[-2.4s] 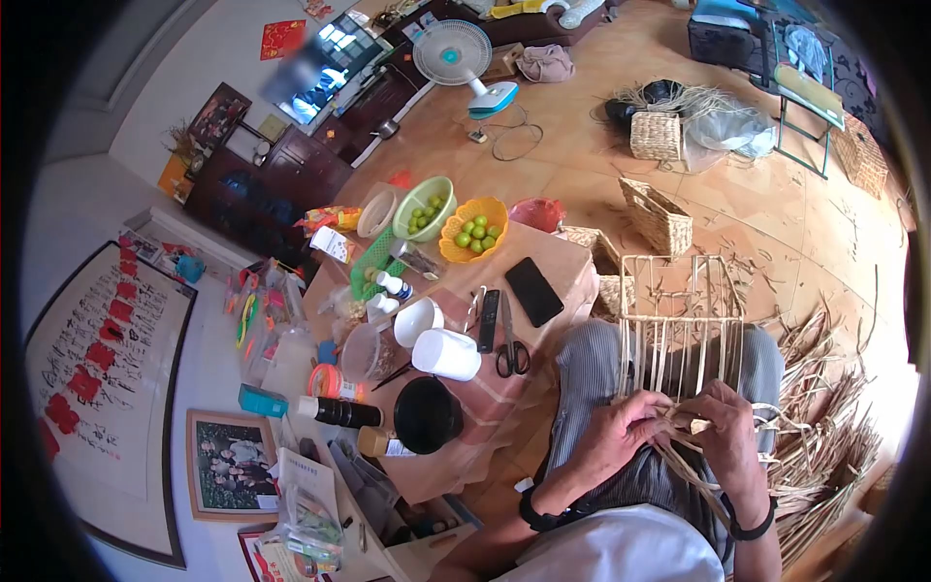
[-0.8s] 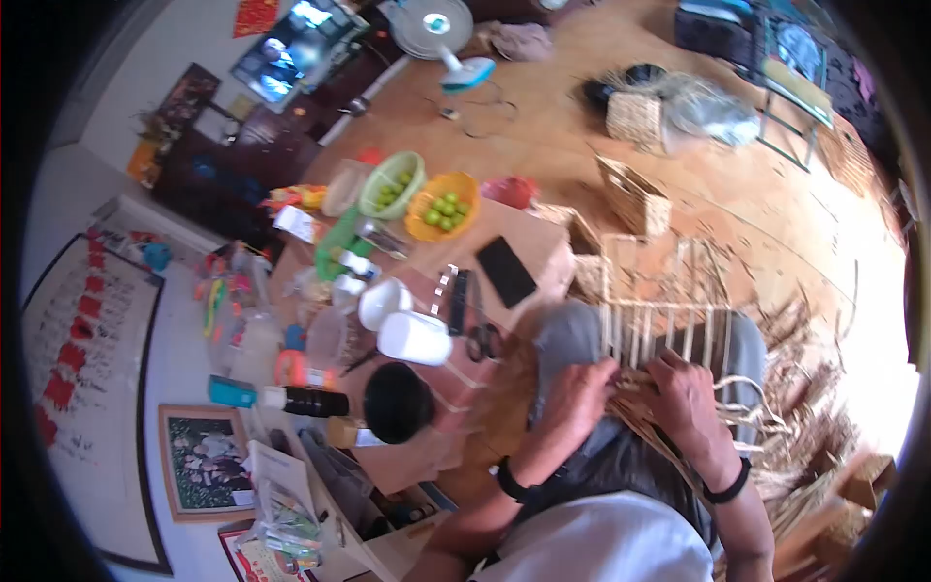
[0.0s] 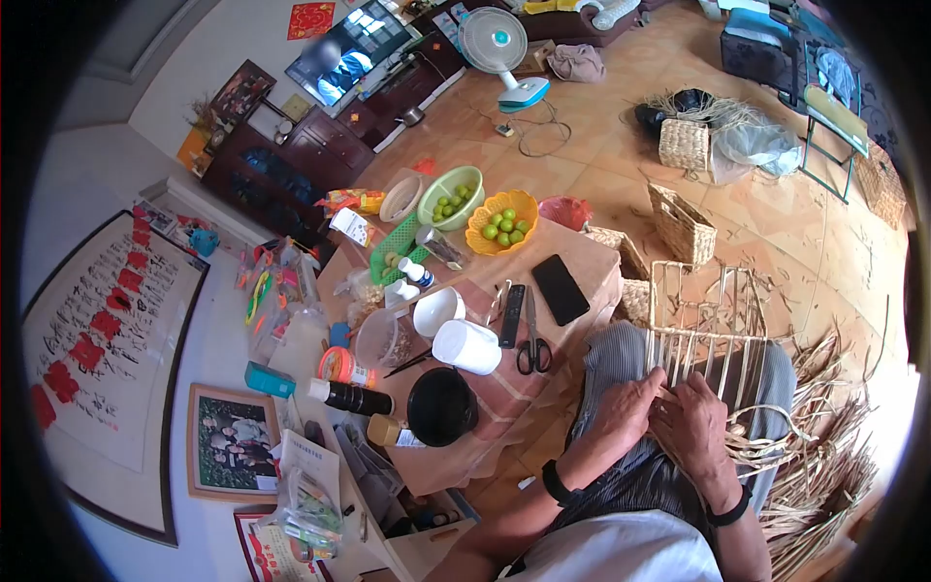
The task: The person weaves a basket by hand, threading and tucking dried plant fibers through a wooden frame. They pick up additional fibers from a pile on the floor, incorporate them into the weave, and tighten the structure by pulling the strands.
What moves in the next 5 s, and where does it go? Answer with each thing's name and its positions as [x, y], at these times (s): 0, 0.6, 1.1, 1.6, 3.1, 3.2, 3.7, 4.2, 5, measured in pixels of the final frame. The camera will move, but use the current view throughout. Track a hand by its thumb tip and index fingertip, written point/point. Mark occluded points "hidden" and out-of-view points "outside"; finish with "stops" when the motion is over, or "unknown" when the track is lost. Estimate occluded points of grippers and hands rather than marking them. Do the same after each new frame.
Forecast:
bunch of dried plant fibers: [666, 436] [667, 439] [675, 445] [680, 448] [690, 449] [702, 453] [765, 377] [721, 386] [713, 336]
left hand: [644, 401]/[655, 382] [646, 413]/[651, 406] [653, 412]/[658, 402] [660, 411]/[669, 405] [650, 420]/[669, 411] [655, 427]/[672, 413] [660, 417]/[658, 405] [665, 415]/[662, 403] [681, 424]/[668, 395]
right hand: [659, 416]/[680, 406] [669, 427]/[674, 415] [688, 430]/[687, 413] [695, 433]/[695, 411] [691, 466]/[683, 479] [701, 452]/[683, 464] unknown

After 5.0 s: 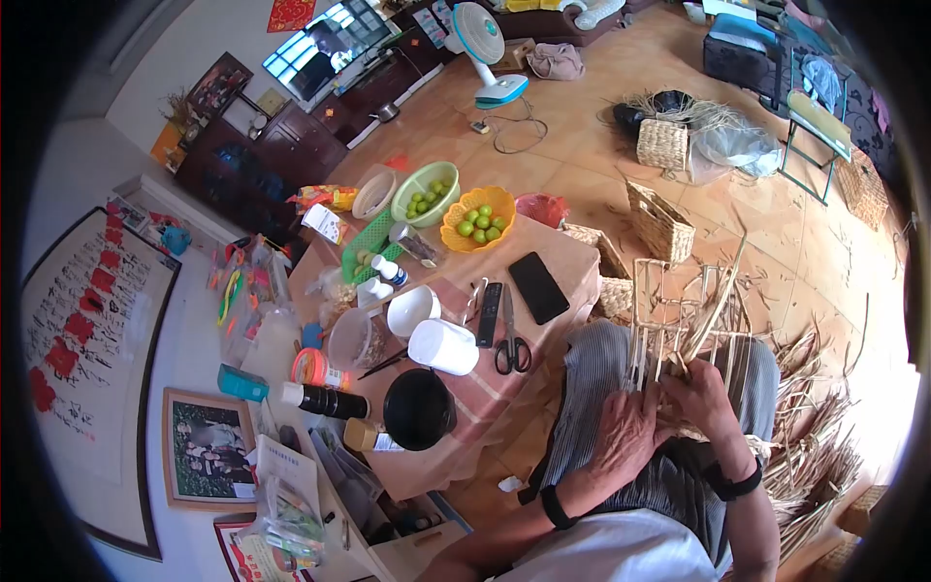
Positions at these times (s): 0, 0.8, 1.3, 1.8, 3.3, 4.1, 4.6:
bunch of dried plant fibers: [698, 335] [661, 322] [658, 328] [674, 369] [666, 397] [700, 399] [684, 393]
left hand: [668, 422]/[654, 394] [659, 403]/[648, 414] [658, 402]/[647, 413] [652, 410]/[646, 410] [644, 414]/[651, 397] [660, 414]/[658, 406] [662, 413]/[662, 403]
right hand: [664, 381]/[671, 386] [668, 352]/[677, 356] [674, 371]/[679, 343] [682, 413]/[699, 391] [680, 433]/[688, 428] [735, 419]/[722, 439] [708, 405]/[715, 396]

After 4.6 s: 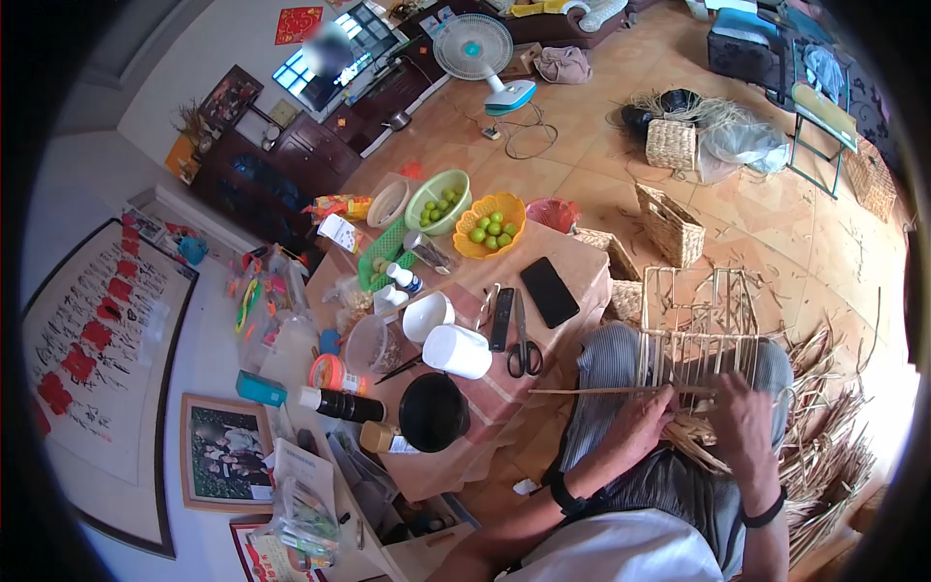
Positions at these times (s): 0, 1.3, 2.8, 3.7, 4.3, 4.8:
bunch of dried plant fibers: [691, 393] [718, 428] [751, 419] [761, 419] [754, 413] [682, 433]
right hand: [715, 405]/[721, 395] [756, 412]/[750, 403] [686, 414]/[694, 412] [682, 419]/[688, 409] [674, 426]/[679, 406] [690, 424]/[692, 413]

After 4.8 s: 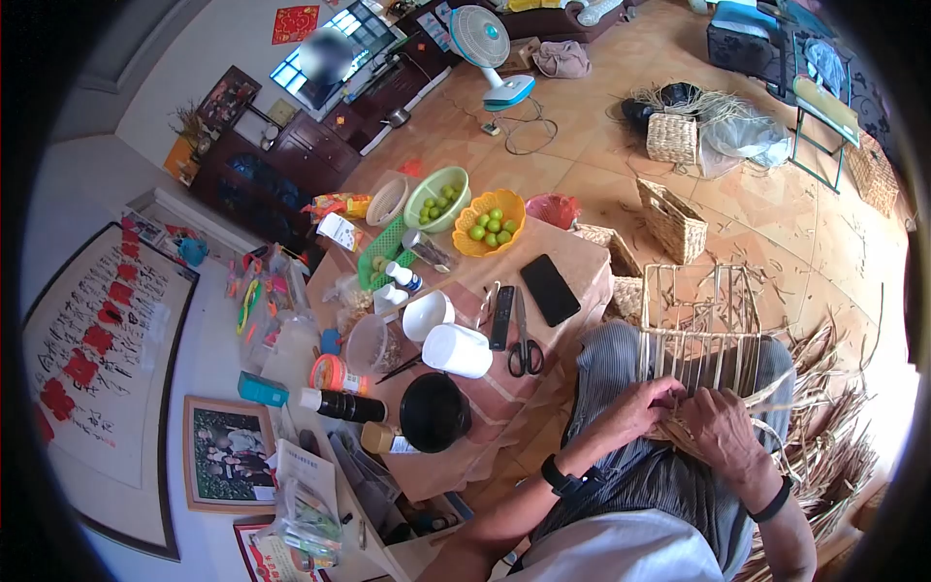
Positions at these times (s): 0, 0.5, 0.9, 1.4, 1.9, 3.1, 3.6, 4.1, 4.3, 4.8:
bunch of dried plant fibers: [684, 434] [681, 436] [682, 437] [676, 431] [679, 440] [710, 383] [709, 359] [698, 354] [694, 370] [697, 395]
left hand: [671, 410]/[682, 394] [668, 422]/[681, 406] [664, 414]/[682, 404] [661, 406]/[679, 406] [665, 412]/[680, 409] [674, 422]/[679, 390] [669, 423]/[670, 411] [669, 429]/[676, 416] stops
right hand: [693, 425]/[694, 414] [687, 435]/[693, 422] [697, 429]/[701, 413] [694, 458]/[695, 444] [680, 467]/[683, 458] [711, 367]/[710, 372] [690, 386]/[693, 386] [693, 394]/[697, 364] [703, 399]/[711, 381] [690, 435]/[711, 407]

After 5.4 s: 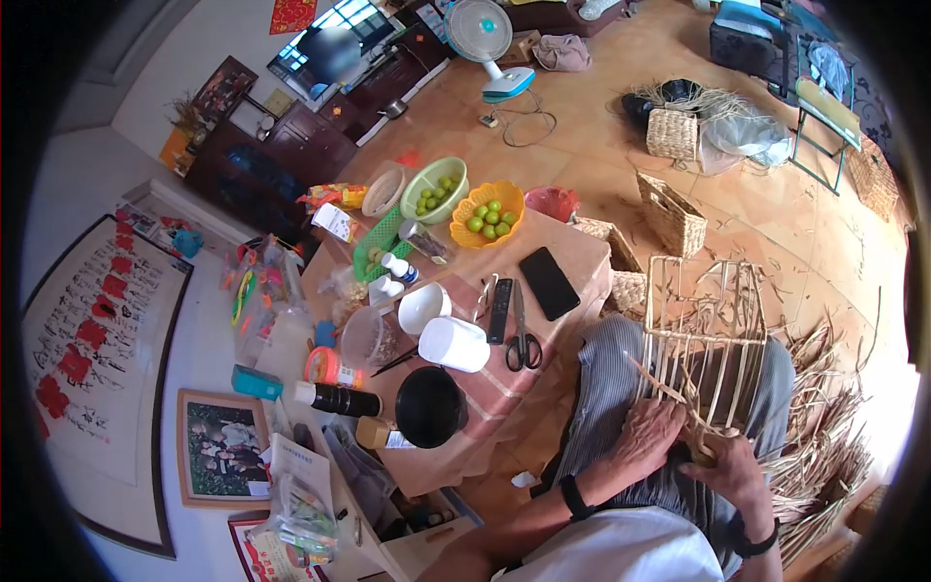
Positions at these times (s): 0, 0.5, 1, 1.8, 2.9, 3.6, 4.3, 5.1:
bunch of dried plant fibers: [698, 425] [697, 442] [724, 441] [747, 434] [702, 438] [772, 412] [743, 372] [710, 386]
left hand: [666, 437]/[675, 416] [664, 434]/[675, 415] [681, 426]/[691, 411] [689, 419]/[694, 410] [678, 401]/[701, 389] [691, 426]/[695, 409] [691, 417]/[686, 405] [684, 429]/[692, 413]
right hand: [688, 469]/[694, 444] [688, 497]/[694, 478] [769, 438]/[754, 443] [825, 441]/[820, 427] [708, 456]/[717, 446] [807, 416]/[776, 433] [743, 359]/[739, 376] [708, 382]/[715, 374]

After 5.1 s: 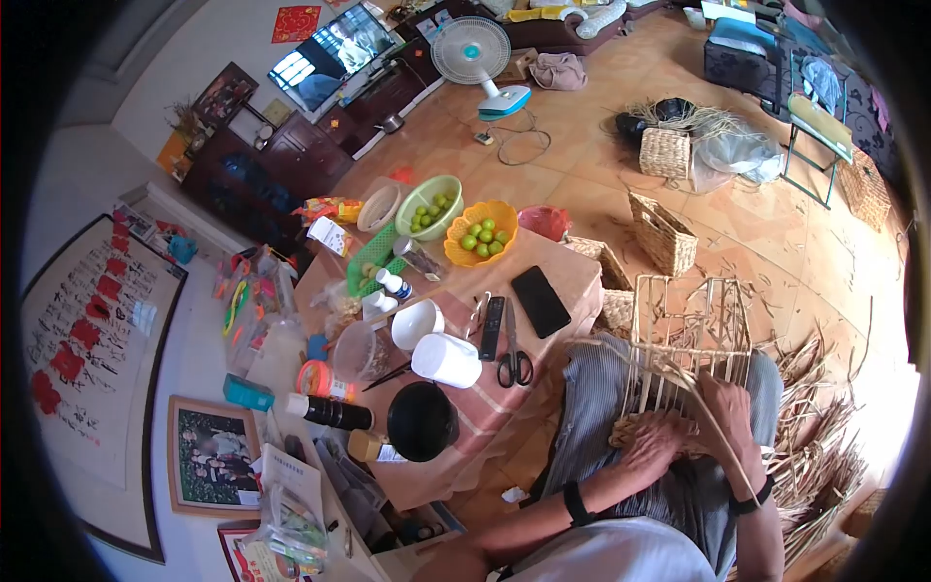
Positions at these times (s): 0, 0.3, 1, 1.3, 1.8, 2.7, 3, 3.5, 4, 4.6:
bunch of dried plant fibers: [698, 400] [688, 381] [726, 404] [722, 425] [729, 446] [709, 466] [697, 458] [757, 442] [736, 401] [726, 370]
left hand: [673, 443]/[681, 427] [672, 449]/[683, 429] [676, 450]/[676, 430] [674, 447]/[690, 422] [695, 431]/[705, 421] [693, 434]/[702, 423] [691, 433]/[701, 423] [695, 446]/[700, 425] [684, 435]/[696, 416] [692, 438]/[695, 413]
right hand: [696, 397]/[703, 389] [719, 414]/[732, 397] [749, 429]/[748, 434] [714, 454]/[712, 453] [729, 478]/[732, 483] [705, 492]/[722, 461] [691, 483]/[696, 481] [833, 447]/[805, 455] [703, 415]/[707, 425] [715, 392]/[719, 385]

